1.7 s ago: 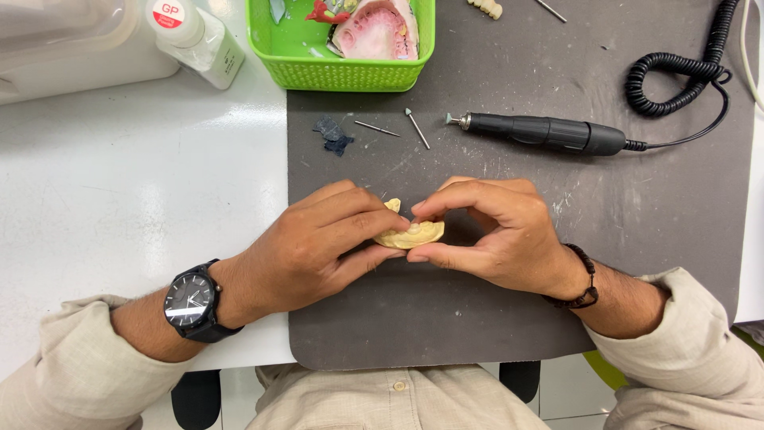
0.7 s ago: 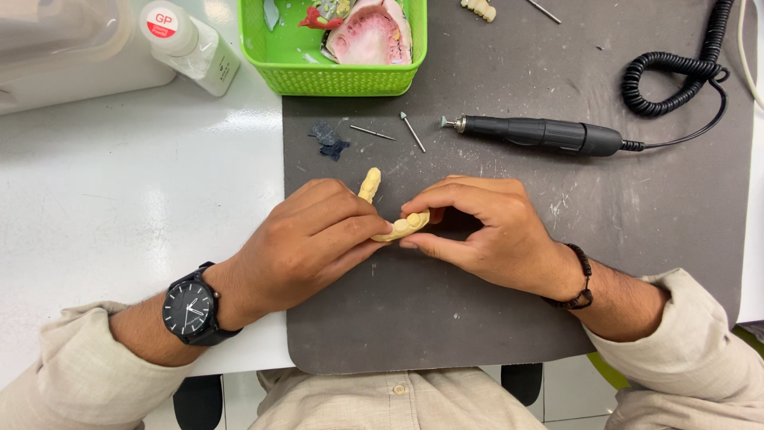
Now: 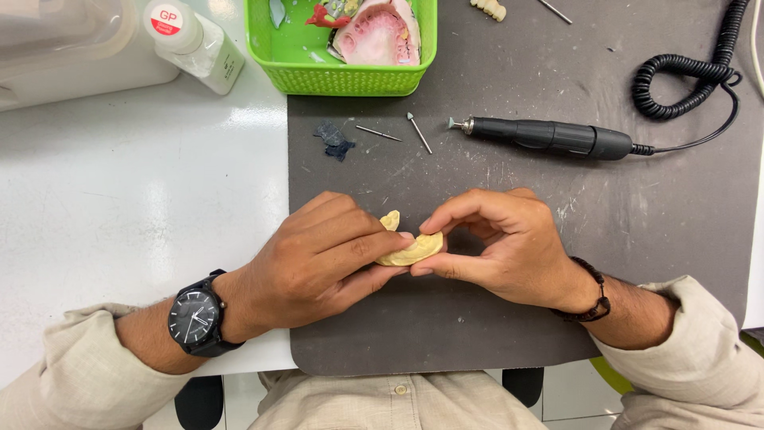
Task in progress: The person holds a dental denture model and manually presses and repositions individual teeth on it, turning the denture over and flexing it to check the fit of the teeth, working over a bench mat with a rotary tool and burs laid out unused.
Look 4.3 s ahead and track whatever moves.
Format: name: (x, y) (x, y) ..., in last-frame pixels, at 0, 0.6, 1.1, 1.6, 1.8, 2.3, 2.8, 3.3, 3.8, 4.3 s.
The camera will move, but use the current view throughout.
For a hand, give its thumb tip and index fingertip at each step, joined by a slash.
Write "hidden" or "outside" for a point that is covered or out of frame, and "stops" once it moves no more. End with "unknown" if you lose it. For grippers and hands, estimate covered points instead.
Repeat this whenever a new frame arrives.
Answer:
yellow dental arch model: (408, 247) (405, 240) (400, 232) (404, 225) (403, 253) (408, 279) (409, 251) (403, 229) (406, 238) (411, 218)
left hand: (396, 272)/(406, 238) (390, 267)/(395, 243) (385, 256)/(384, 232) (398, 260)/(395, 175) (398, 263)/(410, 212) (406, 293)/(421, 234) (395, 261)/(416, 201) (394, 254)/(403, 163) (397, 249)/(409, 197) (394, 246)/(400, 171)
right hand: (426, 267)/(428, 226) (421, 258)/(420, 225) (420, 254)/(423, 220) (430, 233)/(438, 229) (434, 257)/(436, 254) (431, 276)/(434, 271) (429, 260)/(437, 255) (427, 243)/(439, 237) (429, 241)/(439, 239) (425, 251)/(441, 233)

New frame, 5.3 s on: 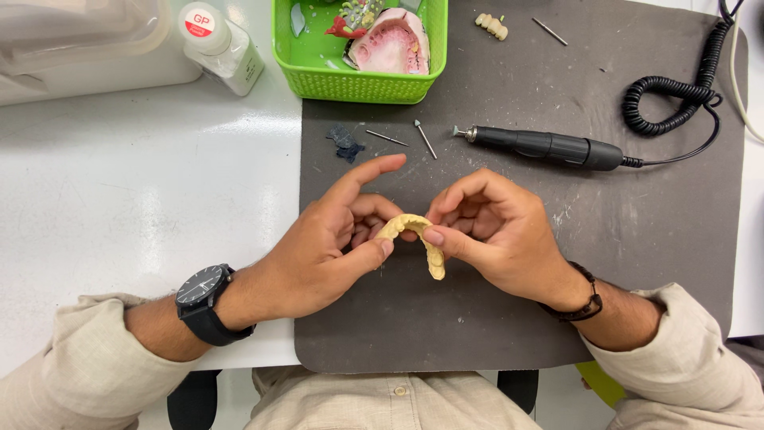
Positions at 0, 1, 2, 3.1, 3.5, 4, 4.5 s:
yellow dental arch model: (417, 231) (409, 237) (397, 236) (390, 238) (391, 237) (409, 232) (408, 222)
left hand: (389, 244)/(401, 161) (382, 219)/(402, 207) (378, 239)/(398, 214) (368, 250)/(372, 213) (371, 262)/(373, 214) (388, 258)/(392, 211) (387, 249)/(391, 198)
right hand: (435, 234)/(444, 210) (421, 237)/(404, 200) (414, 258)/(407, 210) (412, 236)/(380, 220) (411, 228)/(379, 222) (433, 226)/(403, 217) (433, 213)/(401, 204)

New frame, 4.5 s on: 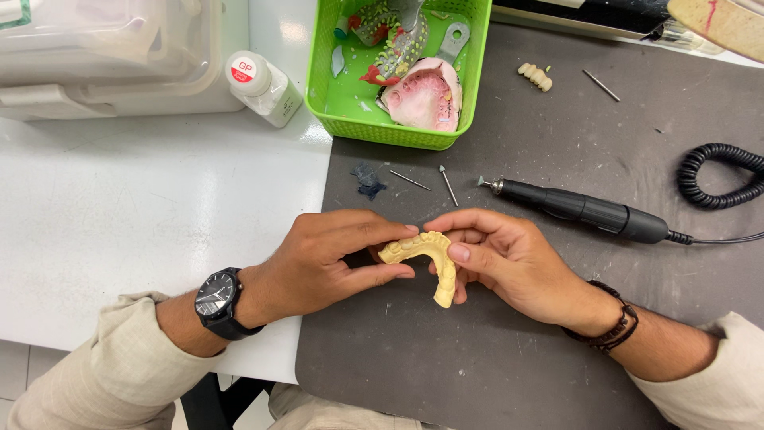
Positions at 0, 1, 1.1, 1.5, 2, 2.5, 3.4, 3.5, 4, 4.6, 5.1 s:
yellow dental arch model: (430, 252) (408, 238) (407, 243) (419, 250) (418, 245) (422, 237) (418, 244) (424, 254) (428, 271) (429, 273) (432, 246)
left hand: (404, 278)/(414, 228) (402, 247)/(413, 215) (405, 261)/(414, 226) (405, 268)/(423, 236) (395, 261)/(417, 226) (394, 248)/(416, 212) (415, 264)/(422, 223) (418, 274)/(430, 234) (412, 309)/(413, 289) (415, 308)/(410, 290) (420, 270)/(436, 196)
right hand: (458, 246)/(428, 230) (432, 265)/(425, 217) (433, 264)/(425, 218) (440, 262)/(430, 225) (437, 265)/(432, 227) (444, 260)/(433, 220) (444, 262)/(437, 226) (442, 263)/(436, 227) (435, 271)/(434, 246) (437, 272)/(436, 247) (456, 260)/(441, 222)

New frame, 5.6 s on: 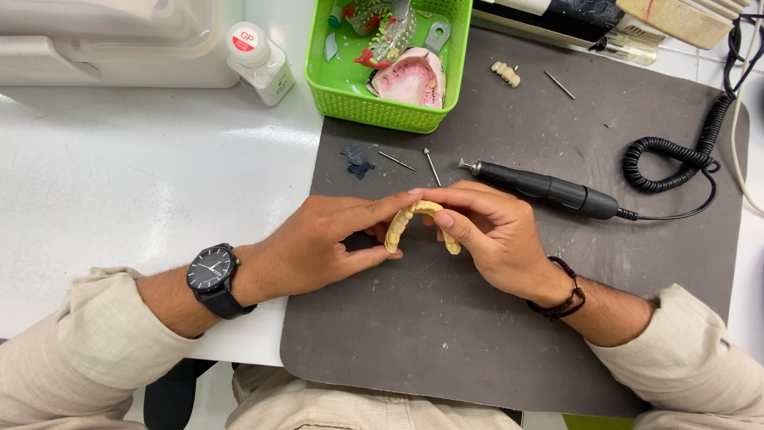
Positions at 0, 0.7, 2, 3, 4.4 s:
yellow dental arch model: (420, 215) (410, 205) (409, 202) (410, 210) (418, 212)
left hand: (392, 260)/(422, 188) (374, 215)/(395, 166) (374, 209)/(393, 171) (374, 227)/(406, 205) (396, 242)/(402, 212)
right hand: (441, 217)/(423, 195) (433, 222)/(418, 188) (430, 217)/(415, 189) (433, 219)/(426, 190) (416, 246)/(416, 229)

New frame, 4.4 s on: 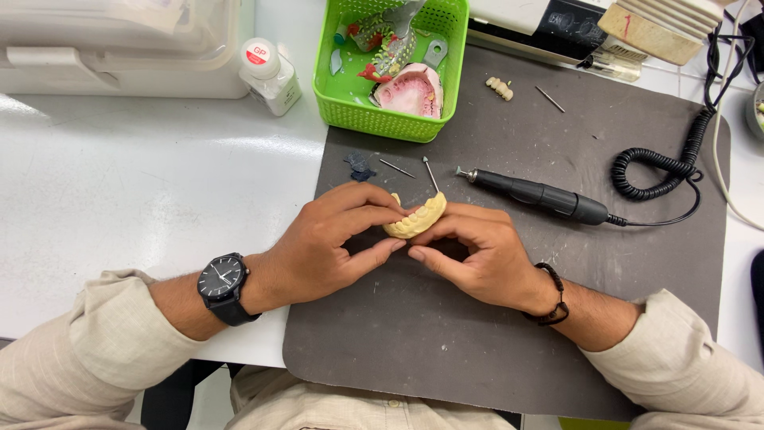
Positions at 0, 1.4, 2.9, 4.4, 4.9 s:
yellow dental arch model: (417, 220) (406, 229) (402, 227) (407, 252) (411, 257)
left hand: (395, 248)/(402, 219) (385, 243)/(393, 245) (392, 260)/(394, 229) (399, 267)/(422, 222) (394, 265)/(423, 231)
right hand: (415, 254)/(415, 237) (426, 247)/(434, 238) (425, 248)/(438, 230) (421, 249)/(432, 235) (430, 248)/(417, 233)

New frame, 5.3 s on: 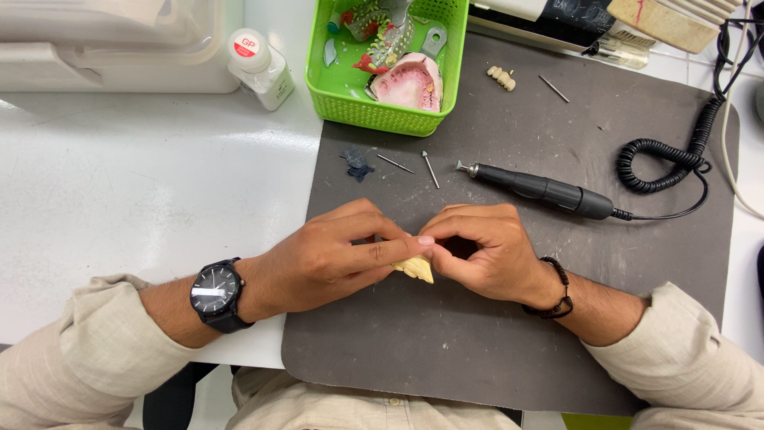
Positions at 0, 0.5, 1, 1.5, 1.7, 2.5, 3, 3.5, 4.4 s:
yellow dental arch model: (414, 268) (419, 272) (396, 232) (390, 229) (386, 227) (390, 242) stops
left hand: (391, 269)/(429, 243) (394, 272)/(432, 250) (393, 255)/(414, 189) (389, 258)/(409, 174) (386, 265)/(400, 157) (392, 274)/(401, 230) (393, 276)/(402, 231) (387, 279)/(399, 252) (387, 278)/(394, 258)
right hand: (424, 247)/(423, 242) (421, 252)/(424, 247) (418, 268)/(417, 230) (414, 265)/(414, 235) (421, 252)/(418, 233) (417, 272)/(410, 248) stops

